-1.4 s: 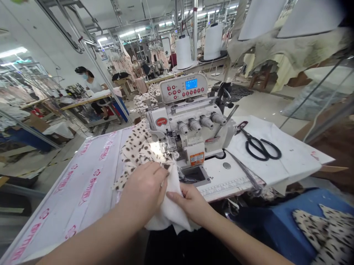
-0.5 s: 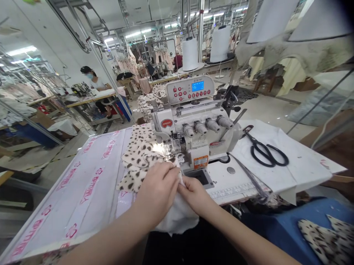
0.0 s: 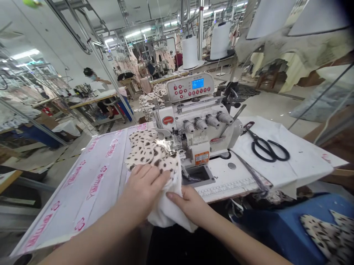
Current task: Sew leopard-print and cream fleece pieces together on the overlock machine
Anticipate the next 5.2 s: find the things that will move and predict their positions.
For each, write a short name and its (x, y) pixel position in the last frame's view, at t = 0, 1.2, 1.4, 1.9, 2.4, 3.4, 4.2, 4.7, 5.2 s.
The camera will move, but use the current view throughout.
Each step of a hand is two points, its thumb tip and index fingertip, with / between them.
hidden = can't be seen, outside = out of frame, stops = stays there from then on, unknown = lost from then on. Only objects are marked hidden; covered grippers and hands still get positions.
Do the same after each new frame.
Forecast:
leopard-print and cream fleece garment: (156, 163) (158, 161) (159, 161) (157, 161) (159, 164) (151, 161) (148, 164) (148, 165) (156, 171)
left hand: (161, 181)/(168, 174) (169, 168)/(173, 163) (171, 172)/(179, 165) (172, 168)/(178, 162) (148, 173)/(155, 173) (167, 167)/(173, 164) (174, 169)/(176, 172) (173, 171)/(179, 161) (140, 187)/(139, 178)
right hand: (169, 193)/(165, 195) (173, 186)/(172, 193) (175, 188)/(173, 195) (174, 183)/(175, 192) (172, 184)/(174, 194) (173, 183)/(174, 193) (176, 183)/(174, 192) (176, 177)/(173, 186) (173, 193)/(171, 199)

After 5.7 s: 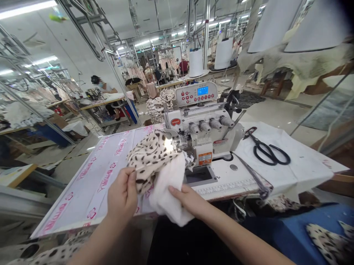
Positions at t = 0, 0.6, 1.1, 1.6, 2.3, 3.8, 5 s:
leopard-print and cream fleece garment: (160, 169) (161, 174) (160, 171) (160, 169) (164, 175) (164, 178) (166, 178)
left hand: (136, 176)/(141, 174) (176, 207)/(187, 196) (177, 194)/(186, 186) (180, 192)/(179, 177) (182, 215)/(191, 207) (191, 238)/(200, 234) (163, 195)/(161, 182)
right hand: (166, 184)/(161, 188) (178, 202)/(170, 201) (181, 189)/(174, 194) (185, 191)/(180, 182) (187, 231)/(190, 239) (212, 200)/(200, 238) (205, 223)/(199, 233)

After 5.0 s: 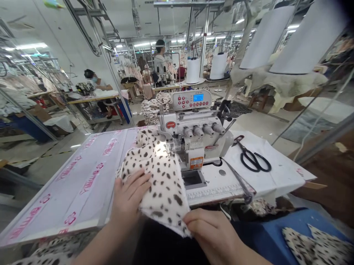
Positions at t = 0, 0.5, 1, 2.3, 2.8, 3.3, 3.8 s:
leopard-print and cream fleece garment: (158, 180) (156, 158) (151, 147) (143, 144) (137, 141) (126, 153) (120, 229)
left hand: (153, 198)/(152, 185) (149, 162)/(157, 155) (150, 169)/(163, 152) (163, 162)/(169, 162) (160, 141)/(165, 143) (124, 173)/(129, 175) outside
right hand: (194, 227)/(188, 237) (187, 187)/(181, 193) (180, 170)/(178, 174) (178, 164)/(172, 165) (192, 178)/(189, 173) (189, 182)/(186, 182) (153, 208)/(152, 200)

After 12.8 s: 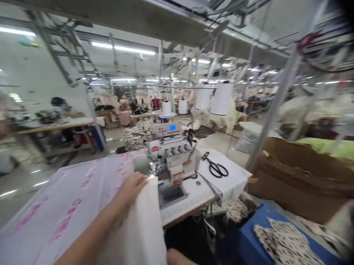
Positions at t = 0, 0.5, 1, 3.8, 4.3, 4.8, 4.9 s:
leopard-print and cream fleece garment: (141, 225) (143, 229) (141, 251) (124, 225) stops
cream fleece piece: hidden hidden hidden outside outside (242, 264) outside
left hand: (145, 180)/(146, 181) (149, 173)/(149, 171) (101, 259)/(100, 262) unknown

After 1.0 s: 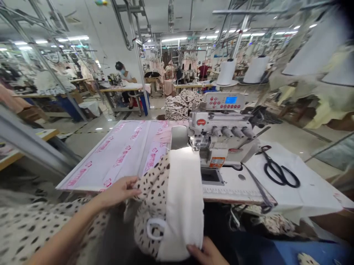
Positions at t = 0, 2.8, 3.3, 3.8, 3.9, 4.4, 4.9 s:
leopard-print and cream fleece garment: (169, 202) (158, 177) stops
cream fleece piece: hidden outside outside outside (236, 260) (216, 260) outside
right hand: (191, 248)/(187, 247) outside outside outside outside (234, 258)/(234, 244) (228, 247)/(230, 250)

